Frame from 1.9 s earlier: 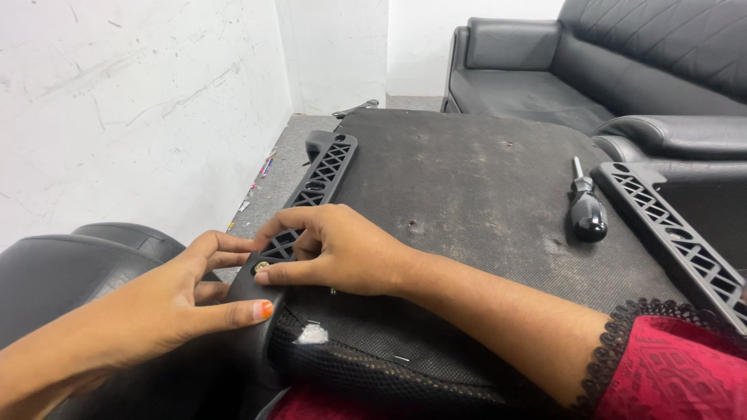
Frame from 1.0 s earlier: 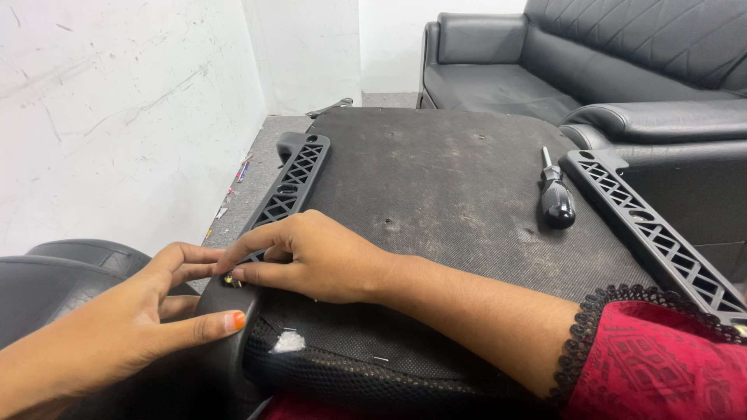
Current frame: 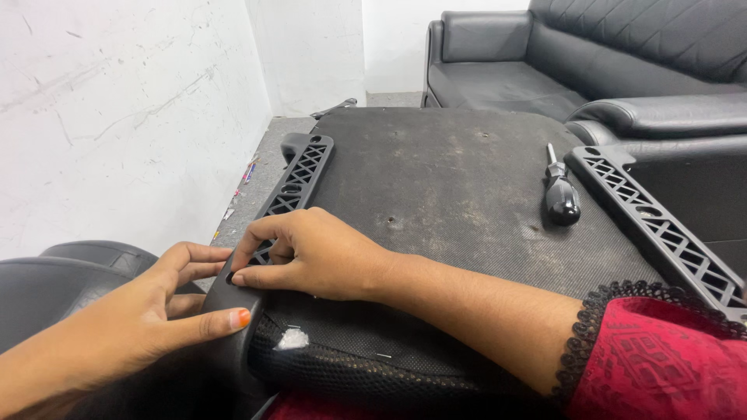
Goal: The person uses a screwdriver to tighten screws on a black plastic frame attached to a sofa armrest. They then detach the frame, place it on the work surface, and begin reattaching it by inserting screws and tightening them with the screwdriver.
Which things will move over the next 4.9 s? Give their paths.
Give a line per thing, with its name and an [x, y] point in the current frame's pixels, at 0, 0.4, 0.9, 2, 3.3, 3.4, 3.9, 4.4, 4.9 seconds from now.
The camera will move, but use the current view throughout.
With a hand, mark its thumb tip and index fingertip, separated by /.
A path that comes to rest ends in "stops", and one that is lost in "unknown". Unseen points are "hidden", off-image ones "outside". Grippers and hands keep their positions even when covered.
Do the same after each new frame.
brass screw: hidden [329, 245] [304, 200] [335, 104] [310, 129] stops
left hand: [238, 313]/[224, 264] [226, 293]/[215, 263] [293, 175]/[290, 212] [333, 174]/[310, 173] [331, 181]/[297, 165] stops
right hand: [240, 283]/[240, 273] [274, 213]/[297, 230] [312, 208]/[307, 193] [342, 114]/[345, 98] [315, 137]/[319, 133] [315, 136]/[314, 126] [311, 141]/[324, 142] [319, 139]/[316, 134] [307, 144]/[323, 137]

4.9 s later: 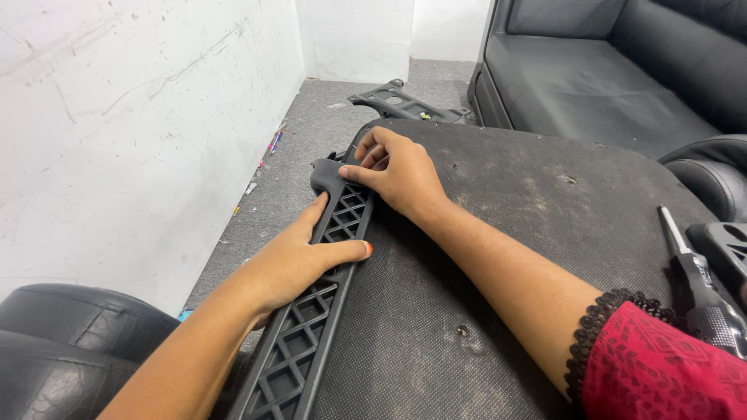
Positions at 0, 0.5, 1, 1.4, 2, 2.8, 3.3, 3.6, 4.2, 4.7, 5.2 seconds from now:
black-handled screwdriver: [697, 280] [697, 280] [697, 280] [697, 280] [697, 280] [697, 280] [697, 280] [676, 277] [629, 270] [594, 265] [547, 275]
brass screw: [354, 172] [352, 172] [350, 172] [351, 173] [352, 172] [357, 173] [362, 185] stops
left hand: [371, 247]/[321, 201] [368, 250]/[319, 202] [369, 248]/[321, 199] [368, 249]/[321, 200] [369, 247]/[320, 201] [367, 245]/[319, 203] [363, 253]/[321, 189] [353, 254]/[313, 189] [348, 238]/[315, 179] [347, 241]/[317, 185] [335, 246]/[291, 210]
right hand: [343, 174]/[363, 163] [352, 176]/[367, 173] [350, 173]/[346, 168] [352, 175]/[348, 169] [352, 171]/[349, 168] [347, 177]/[357, 163] [526, 200]/[560, 158] [567, 230]/[613, 183] [575, 241]/[554, 217] [564, 252]/[562, 216] [532, 221]/[529, 190]

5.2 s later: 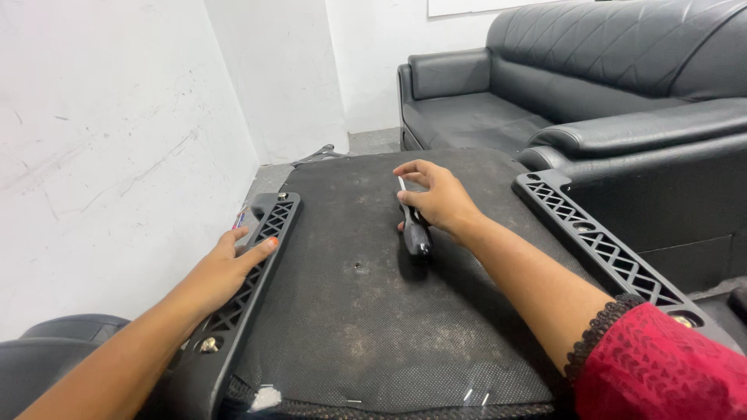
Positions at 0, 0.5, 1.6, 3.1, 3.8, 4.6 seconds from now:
black-handled screwdriver: [412, 224] [371, 210] [154, 161] [104, 197] [117, 195] [151, 188]
left hand: [274, 242]/[245, 232] [223, 328]/[229, 311] [229, 336]/[237, 308] [233, 334]/[234, 311] [229, 339]/[226, 312] [229, 341]/[230, 310]
right hand: [403, 196]/[400, 179] [376, 198]/[358, 188] [176, 155]/[186, 162] [135, 208]/[130, 46] [141, 225]/[136, 59] [188, 219]/[177, 69]

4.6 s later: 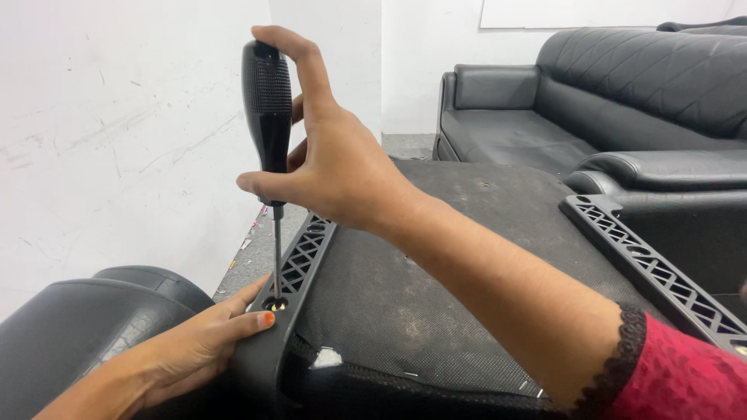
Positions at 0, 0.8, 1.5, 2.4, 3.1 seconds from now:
black-handled screwdriver: [272, 146] [241, 149] [253, 148] [247, 145] [240, 146]
left hand: [273, 312]/[268, 286] [269, 306]/[268, 287] [284, 308]/[288, 278] [287, 313]/[273, 282] [286, 313]/[269, 282]
right hand: [264, 188]/[280, 48] [234, 189]/[217, 30] [256, 188]/[241, 30] [241, 193]/[272, 31] [221, 194]/[236, 16]

